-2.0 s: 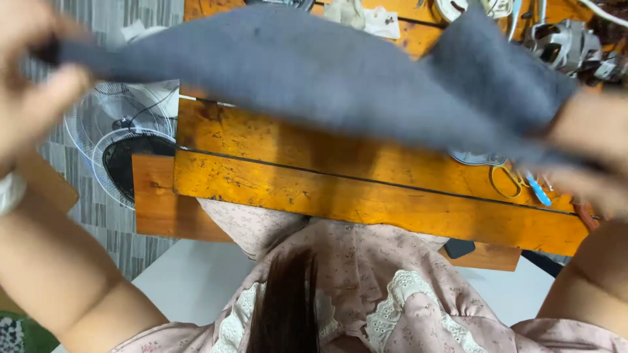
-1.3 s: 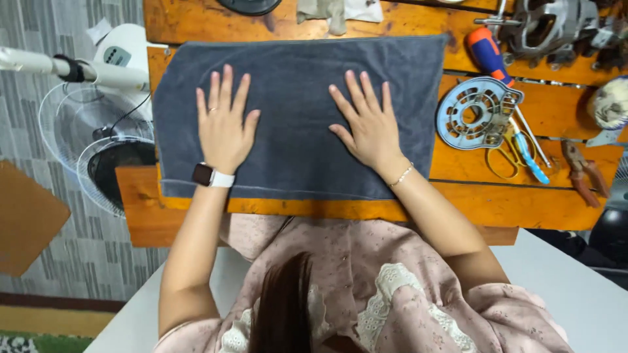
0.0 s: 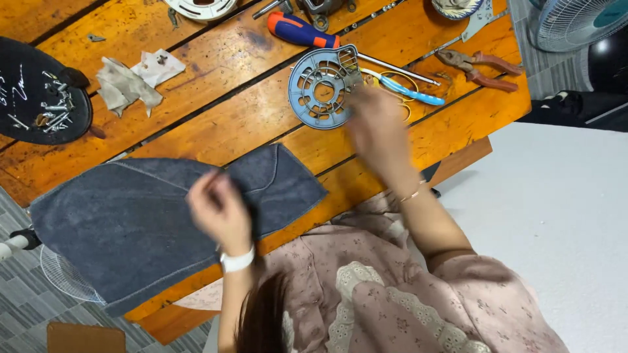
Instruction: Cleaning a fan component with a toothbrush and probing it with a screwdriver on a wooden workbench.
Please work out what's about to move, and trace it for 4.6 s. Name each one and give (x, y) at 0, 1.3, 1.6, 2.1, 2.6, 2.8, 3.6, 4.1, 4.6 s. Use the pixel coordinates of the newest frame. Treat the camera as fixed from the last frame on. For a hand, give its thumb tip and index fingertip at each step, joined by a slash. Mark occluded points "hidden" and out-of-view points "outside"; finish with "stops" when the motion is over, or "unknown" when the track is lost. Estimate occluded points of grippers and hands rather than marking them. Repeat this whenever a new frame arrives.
blue plastic fan motor cover: (324, 89) (199, 166) (207, 165) (214, 165) (211, 161) (198, 165) outside outside (299, 91)
blue and yellow toothbrush: (392, 85) (258, 160) (257, 153) (235, 159) (231, 159) (232, 159) (312, 142) (301, 147) hidden
left hand: (215, 181)/(206, 179) (192, 195)/(186, 196) (211, 193)/(202, 191) (221, 191)/(209, 185) (207, 187)/(196, 189) (198, 187)/(184, 188) (397, 42)/outside (348, 59)/(332, 30) (260, 128)/(246, 113)
right hand: (345, 132)/(330, 119) (281, 172)/(271, 156) (276, 168)/(259, 148) (269, 165)/(233, 151) (261, 173)/(217, 159) (260, 176)/(230, 157) (313, 146)/(312, 127) (304, 155)/(304, 137) (312, 152)/(310, 137)

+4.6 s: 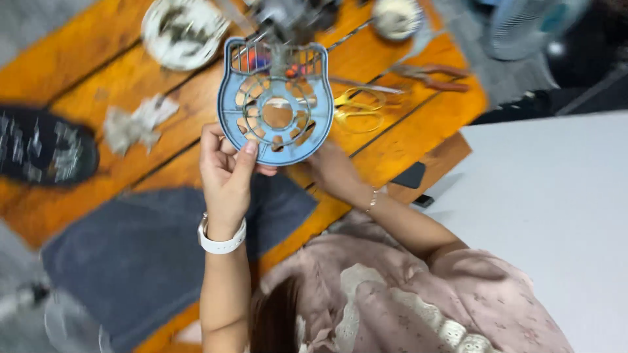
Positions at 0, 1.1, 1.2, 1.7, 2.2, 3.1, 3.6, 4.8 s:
blue plastic fan motor cover: (276, 106) (206, 199) (205, 199) (206, 200) (205, 201) (218, 198) stops
blue and yellow toothbrush: hidden (222, 188) (221, 204) (224, 194) (225, 186) (217, 182) (227, 176) (228, 193)
left hand: (248, 143)/(235, 132) (200, 219)/(206, 227) (201, 219)/(206, 228) (201, 218)/(206, 229) (201, 218)/(202, 236) (210, 214)/(213, 221) (210, 213)/(215, 230) (210, 211)/(215, 223)
right hand: (301, 167)/(297, 153) (245, 197)/(219, 181) (241, 206)/(217, 188) (250, 195)/(222, 177) (247, 193)/(224, 174) (246, 189)/(211, 168) (262, 202)/(227, 196) (259, 183)/(243, 175)

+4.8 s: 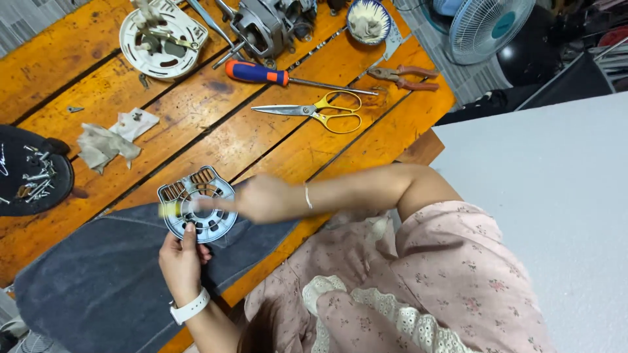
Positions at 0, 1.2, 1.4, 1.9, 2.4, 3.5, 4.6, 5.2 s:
blue and yellow toothbrush: (208, 205) (496, 32) (380, 67) (204, 192) (212, 168) (211, 198) (207, 199) (219, 208)
left hand: (189, 224)/(196, 237) (188, 227)/(194, 237) (185, 228)/(190, 239) (187, 226)/(193, 237) (187, 224)/(194, 235) (191, 228)/(192, 241) (201, 233)/(190, 237) (199, 233)/(191, 241)
right hand: (240, 192)/(223, 185) (504, 2)/(481, 9) (409, 37)/(391, 33) (244, 191)/(202, 180) (245, 184)/(220, 177) (240, 201)/(226, 202) (234, 203)/(211, 200) (247, 213)/(214, 210)

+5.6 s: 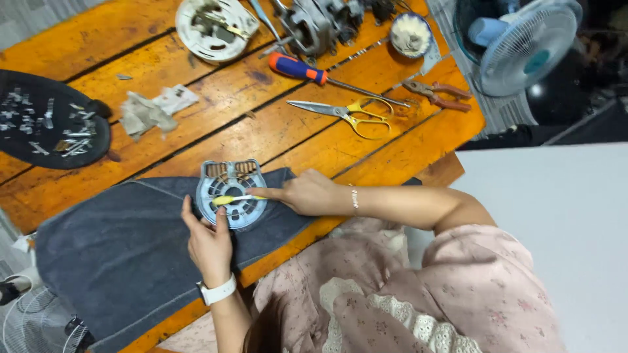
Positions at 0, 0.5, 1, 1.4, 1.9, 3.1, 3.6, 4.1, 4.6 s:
blue and yellow toothbrush: (257, 197) (256, 199) (246, 200) (254, 198) (244, 195) (270, 197) (266, 195) (256, 188) (253, 194)
left hand: (221, 211)/(192, 202) (218, 213)/(196, 194) (219, 209)/(200, 192) (219, 209)/(199, 191) (218, 209)/(198, 190) (219, 217)/(201, 197) (212, 211)/(192, 192) (217, 219)/(194, 199) (216, 216)/(194, 198)
right hand: (279, 199)/(246, 193) (279, 202)/(247, 194) (273, 202)/(240, 194) (282, 199)/(248, 191) (269, 201)/(241, 188) (283, 207)/(258, 196) (279, 204)/(256, 193) (273, 203)/(253, 195) (266, 205)/(240, 194)

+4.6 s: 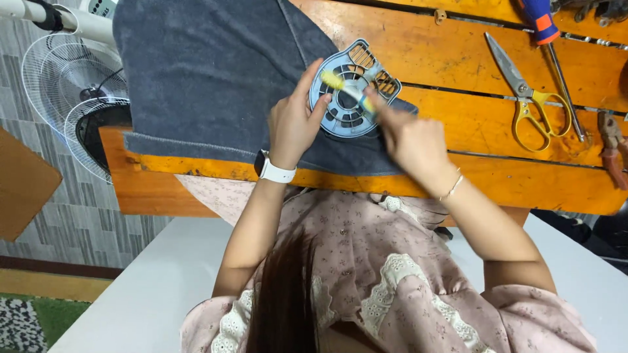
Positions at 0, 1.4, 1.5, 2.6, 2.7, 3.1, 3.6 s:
blue plastic fan motor cover: (350, 94) (347, 103) (347, 103) (339, 101) (340, 93) (351, 88) (347, 96)
blue and yellow toothbrush: (365, 102) (392, 68) (375, 69) (382, 87) (401, 69) (383, 45) (383, 45)
left hand: (326, 96)/(318, 61) (324, 95)/(326, 58) (325, 96)/(324, 67) (327, 97)/(328, 69) (322, 90)/(317, 61) (319, 76)/(297, 52) (312, 87)/(306, 65)
right hand: (378, 123)/(366, 92) (432, 64)/(389, 49) (413, 61)/(374, 52) (402, 94)/(390, 79) (420, 81)/(414, 60) (432, 78)/(431, 84) (430, 84)/(430, 97)

